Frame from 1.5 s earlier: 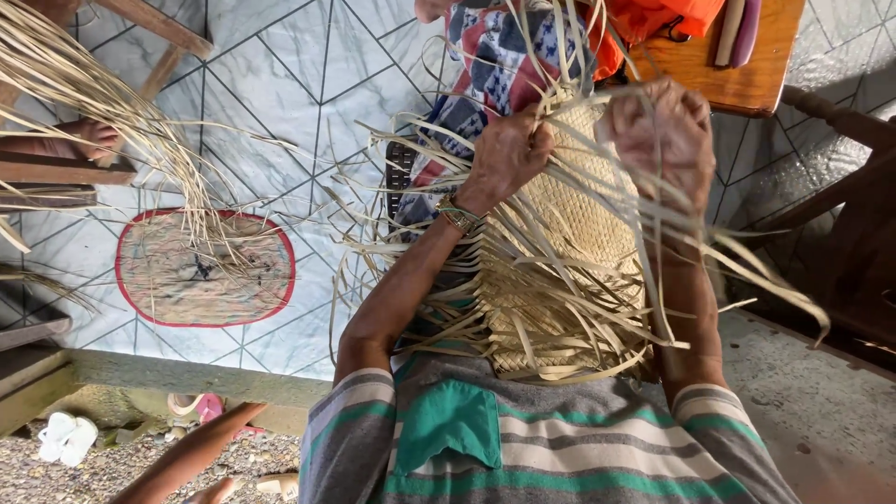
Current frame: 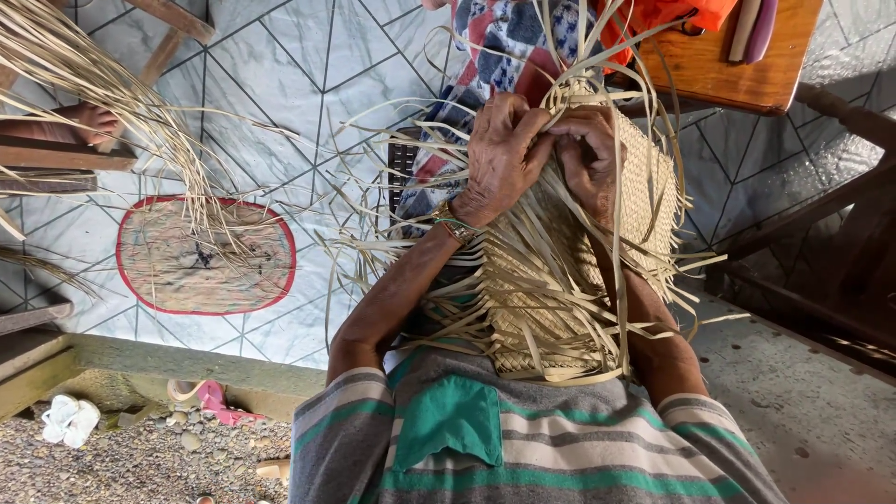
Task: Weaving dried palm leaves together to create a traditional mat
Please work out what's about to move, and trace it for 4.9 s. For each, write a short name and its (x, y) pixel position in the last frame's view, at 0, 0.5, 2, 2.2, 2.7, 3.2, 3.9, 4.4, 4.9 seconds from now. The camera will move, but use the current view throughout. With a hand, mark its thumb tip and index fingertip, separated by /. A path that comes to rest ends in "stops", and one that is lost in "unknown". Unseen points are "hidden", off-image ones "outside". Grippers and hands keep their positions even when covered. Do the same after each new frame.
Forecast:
left hand: (548, 129)/(546, 118) (445, 169)/(452, 188) (532, 113)/(533, 125) (526, 108)/(535, 116) (528, 106)/(532, 120) (529, 130)/(533, 128) (534, 112)/(528, 119) (530, 120)/(533, 123) (543, 113)/(528, 127)
right hand: (561, 141)/(551, 124) (550, 124)/(550, 106) (536, 122)/(540, 118) (536, 140)/(533, 139) (551, 145)/(548, 135) (578, 93)/(570, 112) (562, 146)/(563, 147) (582, 79)/(579, 99) (548, 139)/(555, 133)

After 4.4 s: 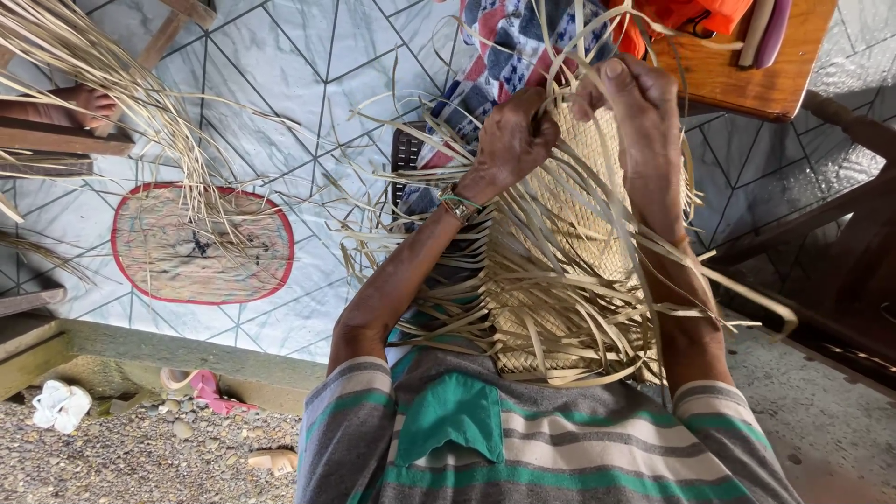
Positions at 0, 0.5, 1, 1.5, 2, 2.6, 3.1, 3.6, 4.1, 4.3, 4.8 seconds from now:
left hand: (541, 121)/(543, 123) (554, 114)/(538, 127) (554, 115)/(535, 127) (564, 114)/(545, 128) (565, 119)/(552, 129) (578, 117)/(569, 99) (575, 116)/(568, 97) (560, 114)/(560, 105) (578, 104)/(560, 109) (579, 109)/(551, 120) (543, 124)/(527, 130)
right hand: (597, 81)/(592, 100) (559, 140)/(566, 134) (583, 126)/(588, 96) (567, 134)/(574, 119) (582, 192)/(583, 191) (609, 153)/(601, 166) (662, 127)/(658, 111) (569, 127)/(573, 103) (593, 214)/(616, 226) (535, 234)/(535, 205) (537, 183)/(544, 169)

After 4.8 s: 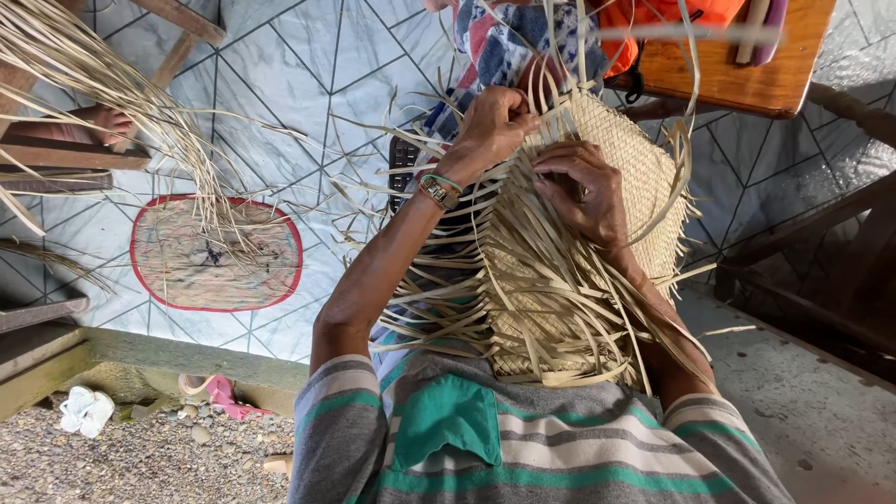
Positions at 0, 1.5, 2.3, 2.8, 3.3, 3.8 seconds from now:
partly woven palm leaf mat: (580, 241) (576, 251) (576, 251) (570, 268) (550, 264) (584, 267)
left hand: (537, 127)/(520, 133) (540, 135)/(535, 132) (544, 132)/(543, 137) (542, 145)/(548, 130) (539, 141)/(546, 142) (569, 102)/(554, 112)
right hand: (529, 186)/(536, 172) (550, 160)/(587, 107) (553, 161)/(590, 107) (546, 142)/(535, 118) (550, 173)/(545, 160) (561, 138)/(551, 131)

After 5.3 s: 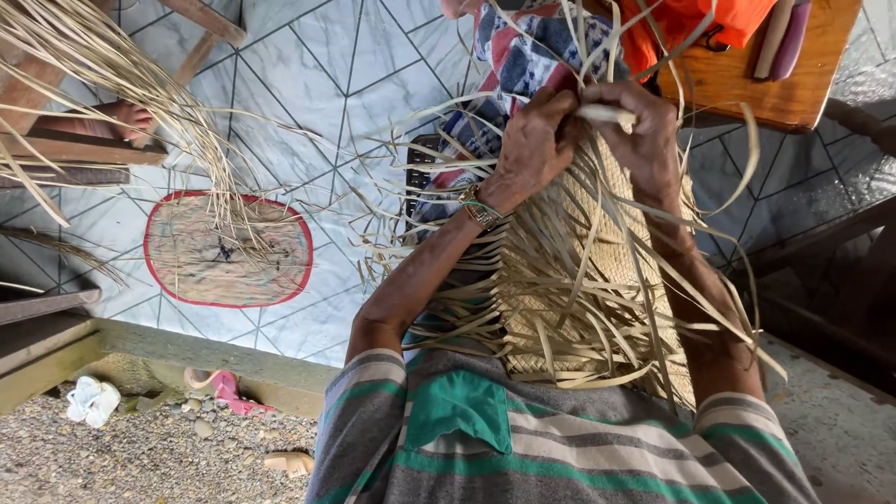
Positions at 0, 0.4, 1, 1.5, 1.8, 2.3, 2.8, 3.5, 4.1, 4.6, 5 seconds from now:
partly woven palm leaf mat: (588, 260) (588, 252) (594, 256) (598, 258) (598, 259) (598, 258) (597, 255) (594, 249) (600, 247) (607, 254) (605, 253)
left hand: (573, 122)/(579, 117) (576, 116)/(570, 119) (579, 115)/(572, 119) (575, 117)/(568, 116) (562, 119)/(570, 111) (570, 111)/(575, 116) (580, 112)/(571, 114) (567, 113)/(576, 91) (572, 117)/(574, 119) (568, 117)/(571, 109) (560, 92)/(565, 98)
right hand: (593, 105)/(590, 99) (593, 140)/(606, 142) (585, 152)/(591, 143) (607, 123)/(594, 119) (626, 76)/(612, 80) (585, 121)/(595, 111) (600, 144)/(603, 139) (633, 65)/(622, 82) (695, 33)/(686, 42) (586, 102)/(581, 88) (587, 108)/(590, 103)

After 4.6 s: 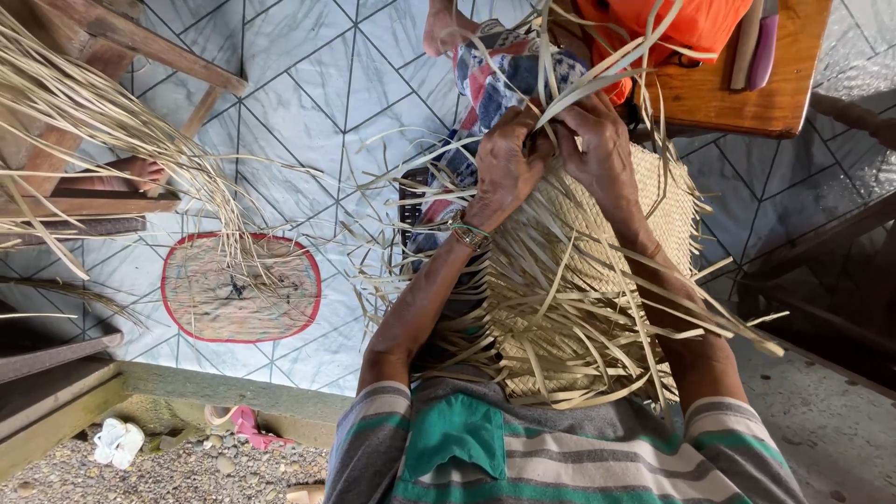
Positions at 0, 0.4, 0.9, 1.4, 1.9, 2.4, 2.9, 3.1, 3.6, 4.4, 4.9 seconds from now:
left hand: (538, 143)/(540, 136) (531, 118)/(537, 123) (564, 133)/(558, 128) (550, 131)/(552, 129) (550, 130)/(552, 124) (552, 121)/(553, 123) (564, 122)/(556, 117) (572, 121)/(566, 108) (585, 115)/(570, 110) (578, 108)/(571, 101) (576, 106)/(566, 91)
right hand: (555, 127)/(548, 115) (553, 135)/(555, 129) (607, 136)/(603, 161) (567, 138)/(571, 126) (585, 130)/(579, 125) (571, 143)/(565, 127) (703, 162)/(706, 202) (598, 126)/(597, 145) (568, 150)/(586, 134) (593, 130)/(586, 167) (569, 156)/(564, 187)

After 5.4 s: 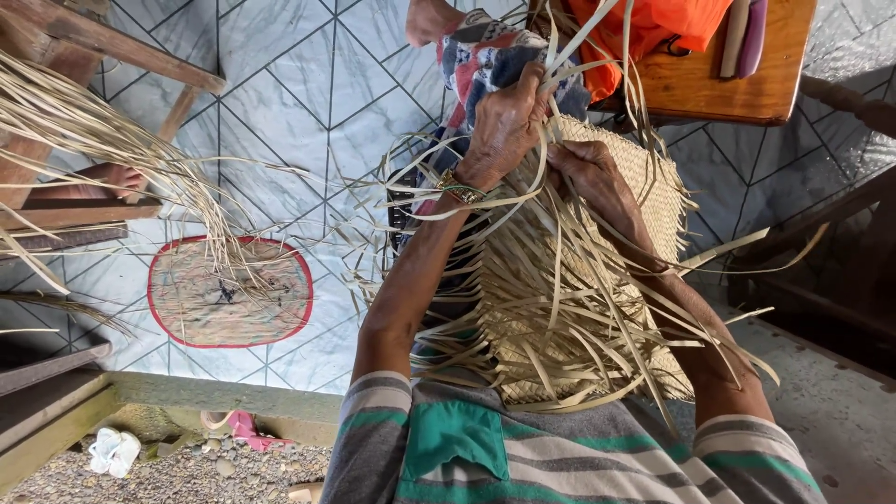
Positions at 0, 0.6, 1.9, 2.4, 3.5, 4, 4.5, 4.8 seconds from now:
left hand: (548, 92)/(539, 67) (526, 59)/(522, 52) outside (549, 75)/(556, 81) (530, 87)/(554, 71) (537, 102)/(539, 96) (527, 109)/(525, 114) (535, 113)/(531, 117)
right hand: (549, 148)/(544, 180) (548, 167)/(552, 193) (717, 118)/(711, 97) (578, 104)/(585, 124) (546, 121)/(546, 126) (550, 122)/(544, 115) stops

